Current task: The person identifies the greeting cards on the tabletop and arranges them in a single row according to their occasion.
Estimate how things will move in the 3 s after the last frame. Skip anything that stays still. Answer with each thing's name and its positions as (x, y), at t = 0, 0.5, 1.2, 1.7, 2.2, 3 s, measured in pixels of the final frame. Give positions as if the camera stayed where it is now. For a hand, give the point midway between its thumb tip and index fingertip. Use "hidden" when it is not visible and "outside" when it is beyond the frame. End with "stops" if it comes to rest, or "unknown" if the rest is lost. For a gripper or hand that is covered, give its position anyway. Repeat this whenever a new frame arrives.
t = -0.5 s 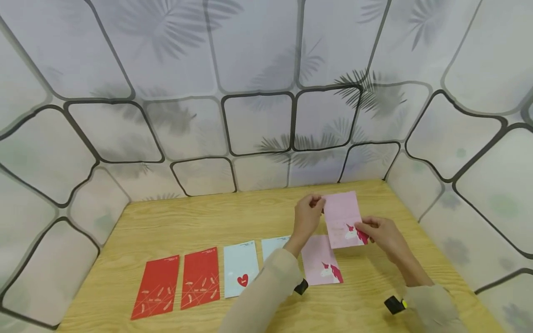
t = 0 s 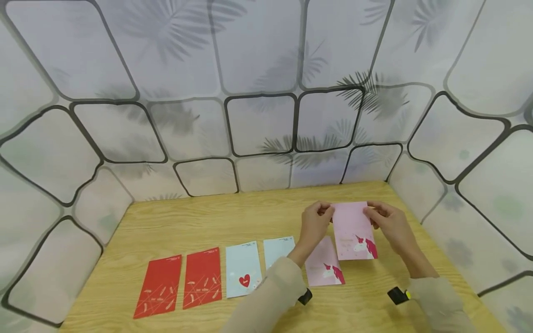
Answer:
pink unicorn greeting card: (354, 230) (365, 240) (367, 250) (365, 253) (361, 254) (361, 256)
left hand: (334, 208) (346, 216) (347, 228) (342, 232) (339, 233) (337, 235)
right hand: (365, 206) (372, 211) (370, 222) (366, 227) (364, 230) (362, 235)

